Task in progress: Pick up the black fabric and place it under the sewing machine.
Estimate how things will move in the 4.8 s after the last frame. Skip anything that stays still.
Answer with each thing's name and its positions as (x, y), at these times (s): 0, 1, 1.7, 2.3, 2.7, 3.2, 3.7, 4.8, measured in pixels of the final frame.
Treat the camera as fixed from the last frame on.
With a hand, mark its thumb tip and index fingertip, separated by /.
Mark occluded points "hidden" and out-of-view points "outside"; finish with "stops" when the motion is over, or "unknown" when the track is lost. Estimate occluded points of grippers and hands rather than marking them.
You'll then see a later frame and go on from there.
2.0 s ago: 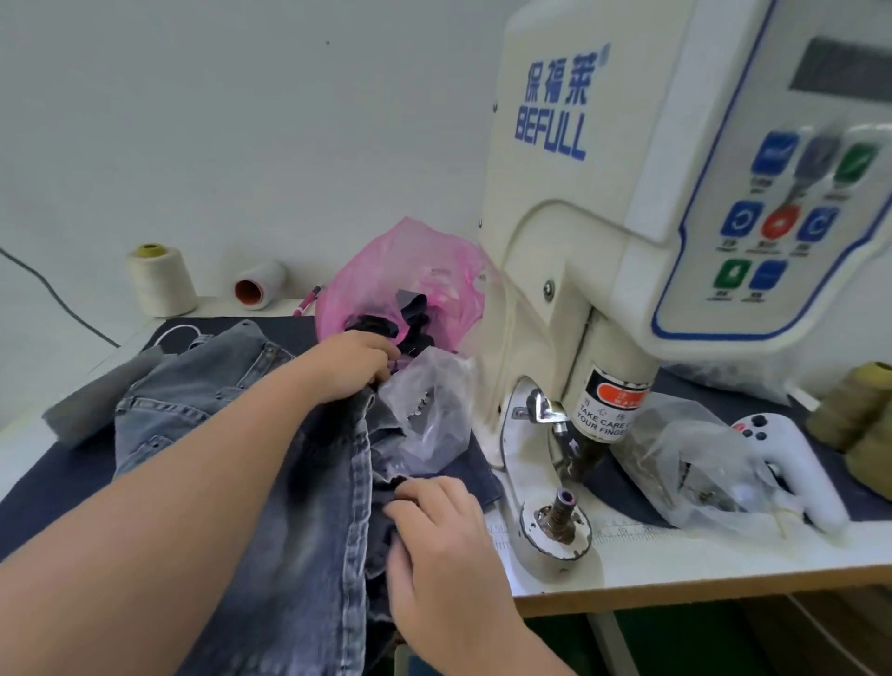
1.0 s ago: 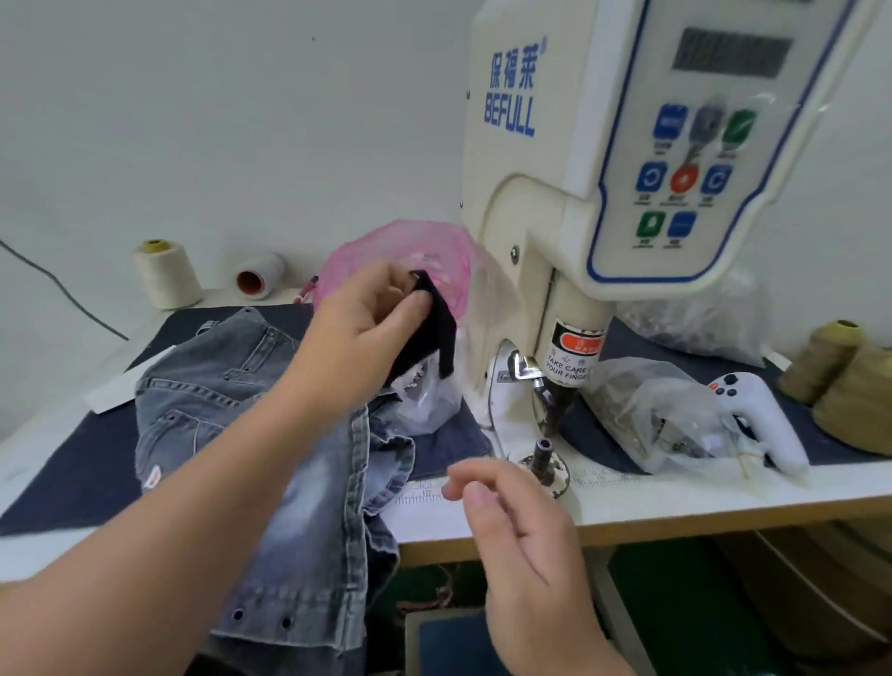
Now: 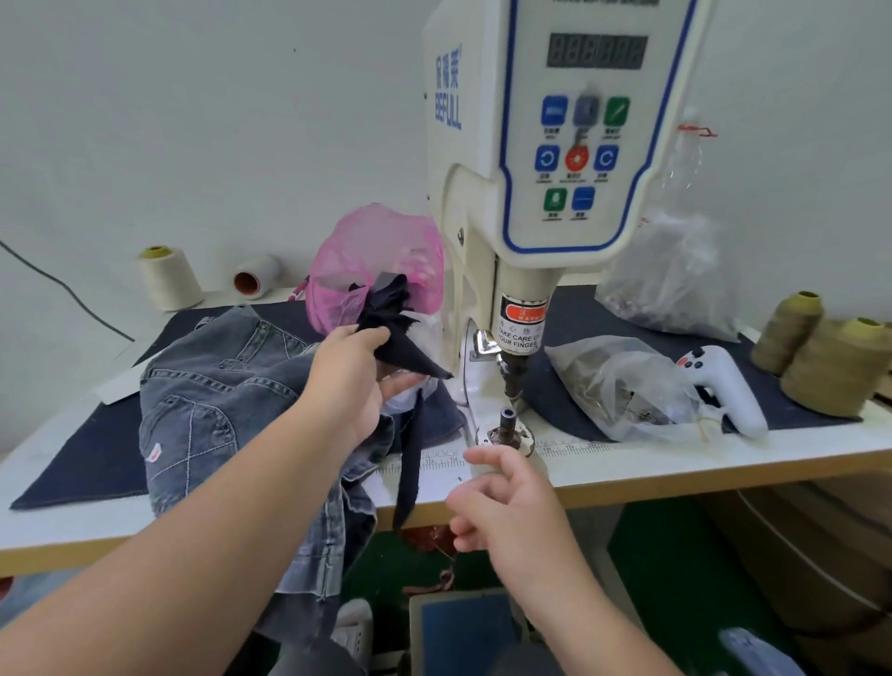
black fabric piece: (400, 346) (419, 409) (434, 420) stops
left hand: (384, 335)/(384, 330) (394, 387)/(404, 372) (387, 372)/(405, 361) (388, 372)/(386, 373) (386, 387)/(395, 366) (387, 385)/(390, 379) (390, 381)/(394, 371) (469, 372)/(474, 371)
right hand: (449, 492)/(458, 457) (422, 433)/(437, 393) (422, 480)/(415, 477) (448, 521)/(437, 518) (452, 532)/(442, 523) (591, 424)/(574, 417) (621, 400)/(626, 411) (635, 400)/(636, 402)

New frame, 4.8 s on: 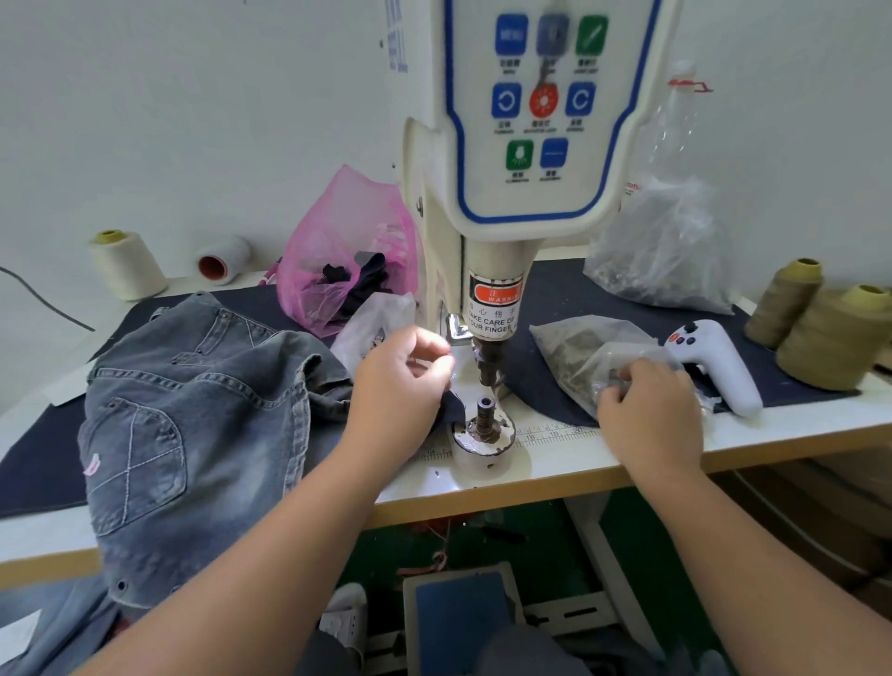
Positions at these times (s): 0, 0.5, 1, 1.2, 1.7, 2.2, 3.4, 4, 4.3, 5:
left hand: (443, 358)/(448, 357) (462, 389)/(470, 391) (483, 390)/(480, 360) (482, 391)/(478, 355) (471, 395)/(475, 362) (375, 345)/(384, 343) (376, 375)/(383, 367) stops
right hand: (623, 381)/(624, 383) (625, 382)/(624, 385) (624, 381)/(622, 385) (623, 381)/(622, 387) (624, 382)/(622, 391) (628, 386)/(634, 388) (607, 370)/(599, 387) (496, 393)/(497, 384) (482, 396)/(486, 375) (475, 391)/(487, 371)

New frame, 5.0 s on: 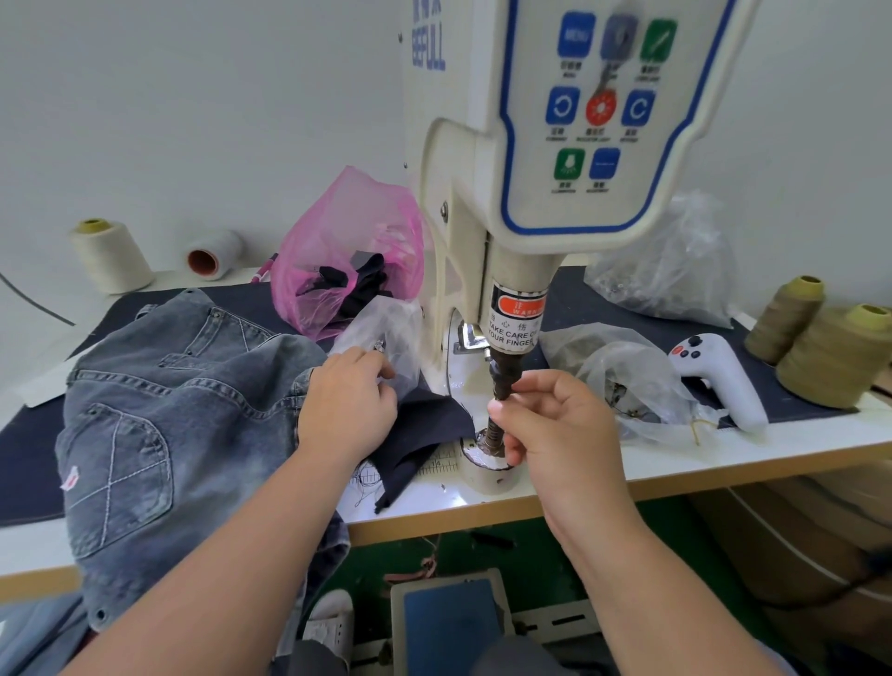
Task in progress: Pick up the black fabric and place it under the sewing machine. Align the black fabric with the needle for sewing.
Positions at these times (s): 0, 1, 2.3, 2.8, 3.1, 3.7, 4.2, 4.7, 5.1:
black fabric piece: (425, 421) (425, 421) (410, 382) (393, 498) (413, 503) (426, 534) (499, 491) (473, 524) (538, 477)
gray denim shorts: (192, 432) (192, 432) (192, 432) (192, 432) (192, 432) (267, 469) (281, 464) (259, 474) (267, 473)
left hand: (378, 382)/(385, 372) (378, 382)/(386, 373) (389, 364)/(372, 371) (411, 463)/(400, 461) (284, 449)/(339, 476) (365, 387)/(362, 381) (401, 421)/(351, 402) (436, 412)/(391, 419) (458, 401)/(428, 418)
right hand: (488, 404)/(502, 383) (499, 424)/(520, 390) (448, 507)/(441, 508) (407, 448)/(387, 451) (423, 483)/(415, 462) (418, 485)/(405, 497) (452, 498)/(467, 508) (432, 506)/(429, 516) (487, 445)/(488, 471)

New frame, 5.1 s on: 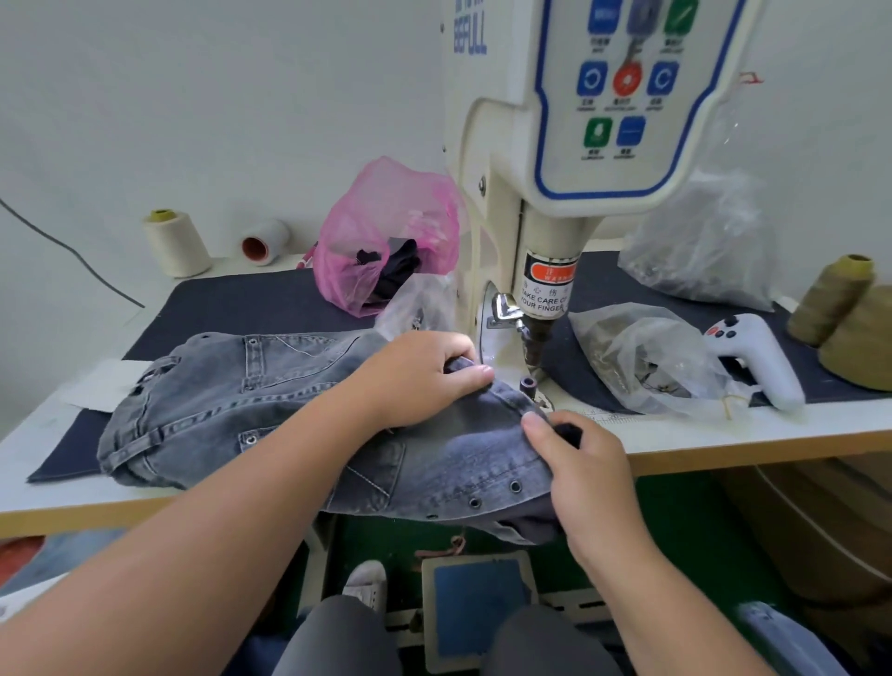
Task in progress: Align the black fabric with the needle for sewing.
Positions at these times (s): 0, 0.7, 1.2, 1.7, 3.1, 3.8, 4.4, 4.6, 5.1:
black fabric piece: (566, 436) (627, 459) (594, 422) (532, 403) (533, 409) (518, 402) (521, 423) (519, 426) (550, 419)
gray denim shorts: (321, 425) (354, 425) (350, 425) (349, 423) (345, 429) (339, 431) stops
left hand: (491, 369)/(463, 385) (518, 358)/(499, 380) (514, 354)/(507, 368) (517, 352)/(516, 373) (516, 363)/(527, 355) (520, 374)/(521, 367) (498, 381)/(513, 359) (499, 384)/(516, 368) (513, 378)/(519, 371)
right hand: (518, 409)/(518, 433) (606, 394)/(593, 402) (593, 449)/(605, 410) (543, 430)/(539, 402) (558, 447)/(540, 400) (551, 454)/(520, 435) (540, 489)/(527, 469) (552, 440)/(546, 415) (576, 407)/(571, 412)

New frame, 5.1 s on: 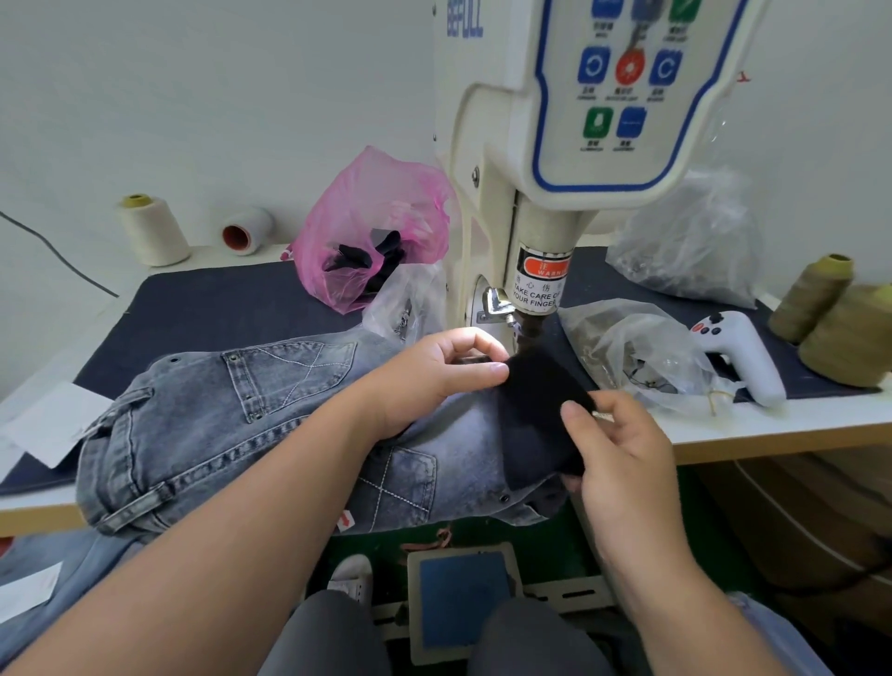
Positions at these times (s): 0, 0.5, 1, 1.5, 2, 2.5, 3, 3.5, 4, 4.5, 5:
black fabric piece: (541, 415) (529, 414) (503, 402) (501, 417) (511, 411) (509, 423) (548, 401) stops
gray denim shorts: (321, 432) (320, 434) (312, 434) (312, 434) (312, 435) (313, 432) (326, 447) (325, 451) stops
left hand: (503, 374)/(509, 367) (528, 392)/(523, 396) (494, 378)/(517, 374) (511, 383)/(525, 375) (490, 372)/(493, 367) (494, 378)/(488, 371) (506, 376)/(501, 382) (509, 368)/(487, 377) (503, 377)/(504, 389) (507, 377)/(510, 386) (505, 375)/(511, 387)
right hand: (567, 403)/(562, 408) (516, 407)/(519, 421) (513, 410)/(489, 443) (531, 392)/(533, 409) (540, 402)/(530, 402) (535, 414)/(535, 415) (563, 390)/(561, 379) (569, 388)/(583, 372) (576, 397)/(587, 386) stops

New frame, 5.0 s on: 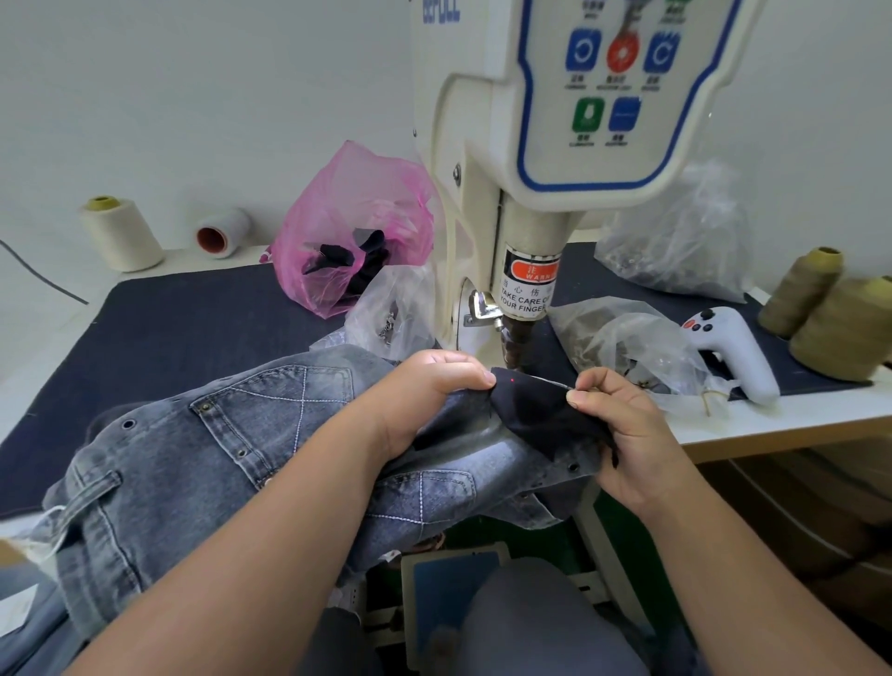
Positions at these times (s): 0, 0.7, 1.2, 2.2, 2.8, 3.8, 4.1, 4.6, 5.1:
black fabric piece: (544, 413) (545, 411) (543, 411) (545, 414) (543, 413) (539, 424) (428, 431) (374, 408) (381, 398)
gray denim shorts: (301, 474) (304, 475) (302, 473) (304, 474) (302, 473) (297, 476) (261, 476) (226, 477) (221, 483)
small brass rivet: hidden hidden hidden hidden hidden (498, 380) (419, 366) hidden hidden
left hand: (495, 382)/(501, 394) (490, 383)/(494, 394) (493, 382)/(495, 393) (489, 388)/(486, 397) (488, 389)/(489, 396) (484, 381)/(471, 387) (429, 336)/(398, 351) (399, 297)/(372, 316) (331, 443)/(294, 407)
right hand: (567, 404)/(577, 393) (565, 401)/(576, 394) (564, 401)/(576, 392) (564, 403)/(575, 393) (564, 401)/(576, 392) (562, 404)/(578, 396) (460, 470)/(469, 436) (396, 500)/(413, 452) (404, 459)/(410, 439)

